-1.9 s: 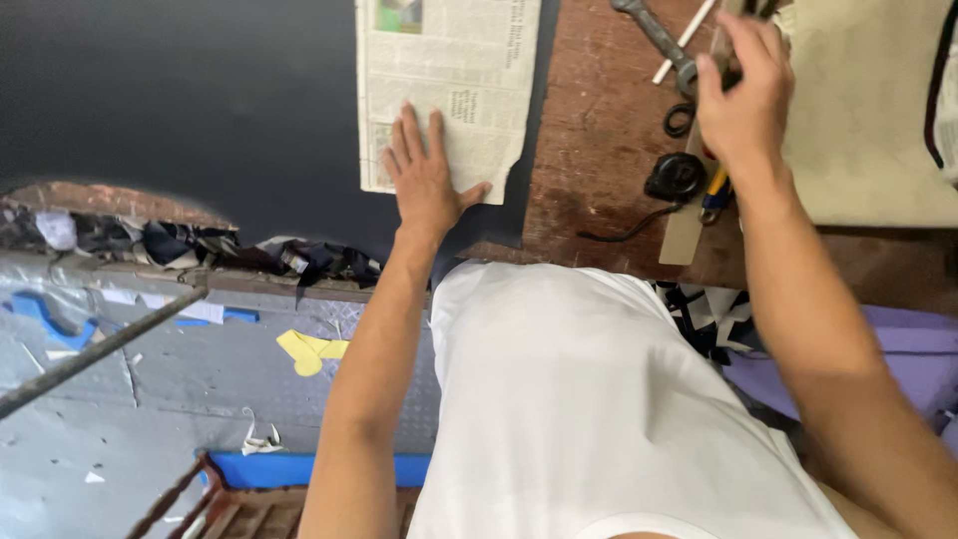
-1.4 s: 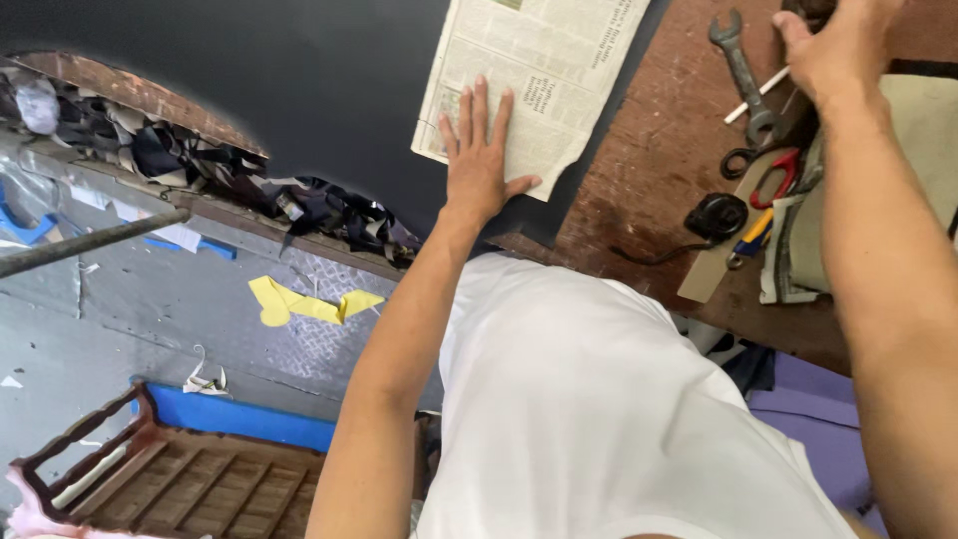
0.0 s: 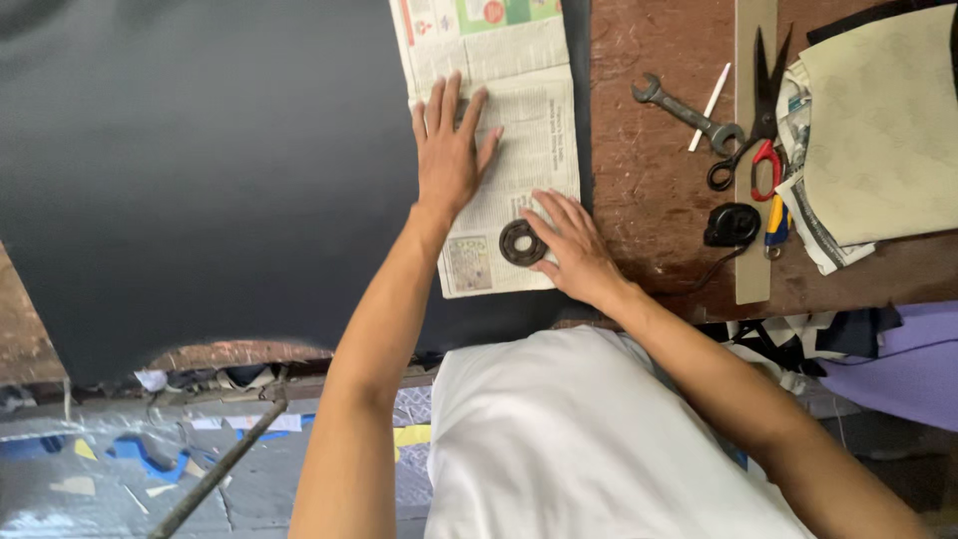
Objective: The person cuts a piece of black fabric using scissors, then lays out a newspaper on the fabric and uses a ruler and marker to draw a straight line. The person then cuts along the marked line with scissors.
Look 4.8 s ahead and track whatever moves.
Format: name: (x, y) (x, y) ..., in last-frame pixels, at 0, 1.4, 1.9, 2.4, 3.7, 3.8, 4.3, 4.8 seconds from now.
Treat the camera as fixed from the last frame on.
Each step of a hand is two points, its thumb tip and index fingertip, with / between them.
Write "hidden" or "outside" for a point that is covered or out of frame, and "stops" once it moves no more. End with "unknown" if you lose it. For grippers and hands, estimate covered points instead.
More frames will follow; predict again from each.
steel open-ended wrench: (687, 114) (687, 114) (687, 114) (687, 114) (691, 107) (690, 110) (648, 35) outside
left hand: (499, 133)/(481, 91) (517, 40)/outside (517, 46)/outside (515, 35)/outside (507, 27)/outside (507, 30)/outside (514, 32)/outside (518, 34)/outside

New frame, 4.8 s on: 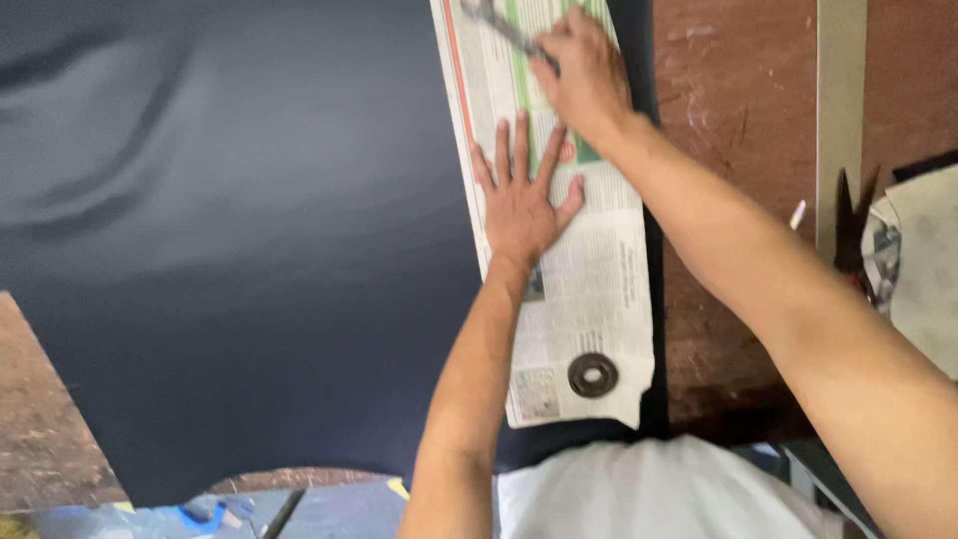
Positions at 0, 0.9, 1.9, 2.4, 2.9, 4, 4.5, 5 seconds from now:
newspaper pattern piece: (557, 195) (570, 324) (578, 343) (577, 328) (576, 322) (583, 344) (582, 341) (586, 354)
left hand: (579, 180)/(560, 125) (588, 404)/(541, 386) (626, 385)/(549, 373) (624, 384)/(554, 371) (628, 385)/(556, 366) (632, 390)/(559, 367) unknown
right hand: (533, 69)/(539, 50) (634, 377)/(631, 336) (622, 351)/(610, 328) (650, 330)/(645, 312) (636, 327)/(646, 327) (640, 336)/(655, 335) (643, 336)/(664, 335) (643, 339)/(664, 337)

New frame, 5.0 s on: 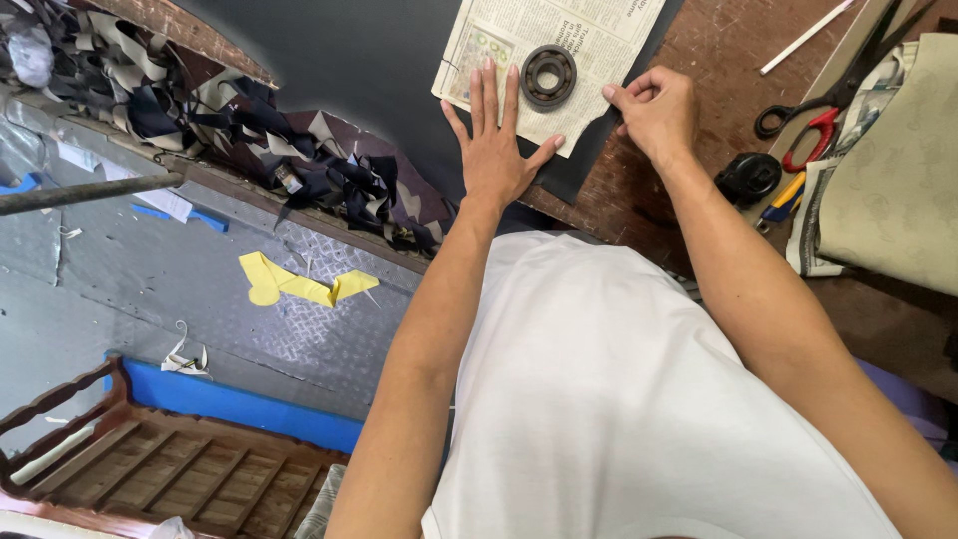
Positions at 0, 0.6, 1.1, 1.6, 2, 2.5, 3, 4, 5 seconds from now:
round metal ball bearing: (548, 78) (546, 81) (553, 104) (546, 108) stops
adjustable wrench with blue and yellow handle: (784, 199) (784, 199) (784, 199) (784, 199) (768, 213) (816, 189) (699, 130) (503, 35) (500, 43)
newspaper pattern piece: (555, 37) outside stops
left hand: (563, 141)/(511, 72) (558, 152)/(510, 75) (555, 149)/(507, 73) (552, 153)/(499, 74) (543, 156)/(490, 77) (489, 119)/(478, 79) (430, 88)/(437, 54) (430, 87)/(437, 59) outside
right hand: (607, 91)/(626, 101) (542, 125)/(550, 43) (546, 140)/(558, 65) (666, 185)/(686, 149) (738, 228)/(780, 226) (800, 227)/(799, 212) (699, 185)/(704, 147) (543, 8)/outside (667, 128)/(676, 108)

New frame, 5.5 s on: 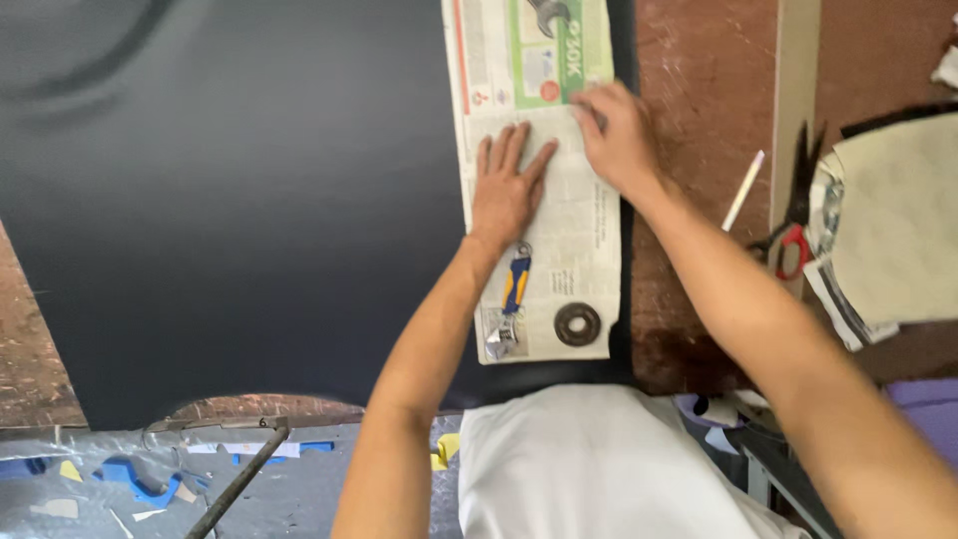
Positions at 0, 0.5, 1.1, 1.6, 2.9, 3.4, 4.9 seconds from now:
steel open-ended wrench: (548, 12) outside (568, 190) (577, 103) (573, 42) stops
white marking pen: (742, 190) (742, 190) (742, 190) (742, 190) (653, 12) outside outside
left hand: (539, 181)/(554, 142) (560, 165)/(575, 120) (537, 118)/(564, 73) (563, 79)/(585, 10) outside stops
right hand: (579, 113)/(576, 99) (517, 2)/outside (562, 217)/(574, 199) (570, 110)/(575, 87) (626, 29)/(636, 1) outside outside

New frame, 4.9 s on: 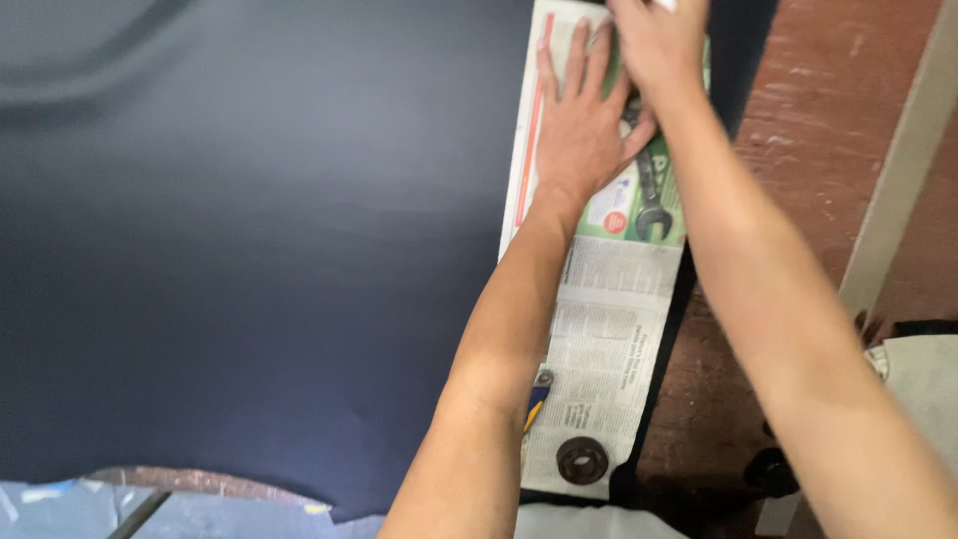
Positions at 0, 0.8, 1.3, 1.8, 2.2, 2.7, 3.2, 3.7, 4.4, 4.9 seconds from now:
white marking pen: (663, 4) outside (846, 517) outside outside outside outside (701, 519) outside outside
black tape measure: (771, 472) (771, 472) (776, 468) (685, 473) (668, 512) outside outside (458, 521) stops
left hand: (651, 112)/(631, 54) (649, 141)/(621, 138) outside/(691, 526) (688, 486)/(657, 444) (676, 538)/(656, 504) outside outside (460, 521)/(456, 524) stops
right hand: outside outside/(804, 531) (760, 496)/(806, 465) (710, 518)/(713, 492) (704, 531)/(687, 506) outside (535, 520)/(511, 517) (665, 495)/(647, 473) (607, 534)/(578, 510) outside/(482, 526)

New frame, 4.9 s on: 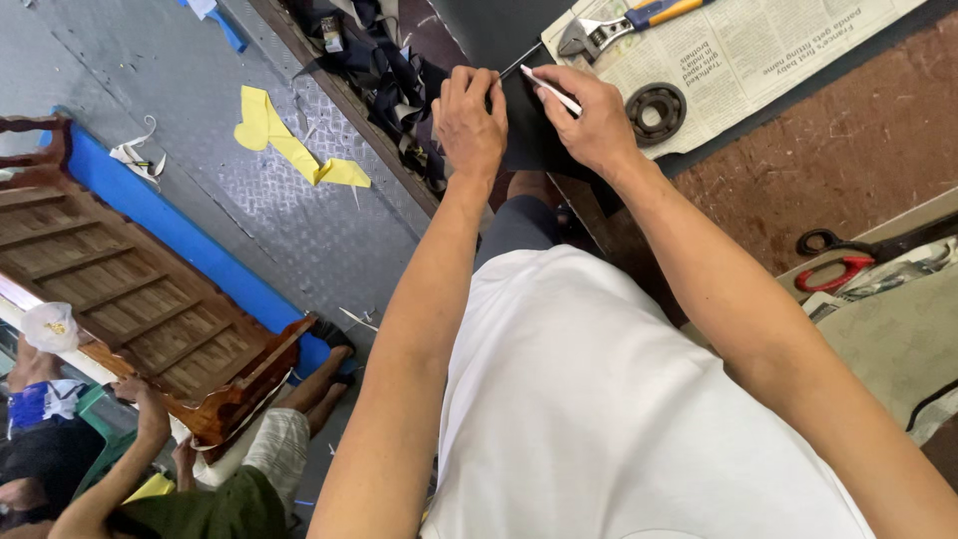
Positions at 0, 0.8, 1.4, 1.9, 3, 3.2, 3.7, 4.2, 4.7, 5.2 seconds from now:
white marking pen: (551, 90) (544, 89) (571, 97) (664, 186) (661, 198) (661, 199) (649, 230) (623, 231) stops
black tape measure: (484, 100) (477, 99) (476, 99) (554, 210) (561, 223) stops
left hand: (498, 81)/(496, 78) (491, 83)/(487, 78) (492, 87)/(488, 84) (572, 200)/(570, 195) (575, 211)/(571, 210) stops
right hand: (542, 93)/(539, 70) (534, 88)/(530, 71) (568, 95)/(562, 74) (643, 198)/(634, 174) (639, 211)/(631, 185) (639, 212)/(631, 185) (632, 230)/(631, 198) (615, 230)/(608, 208) stops

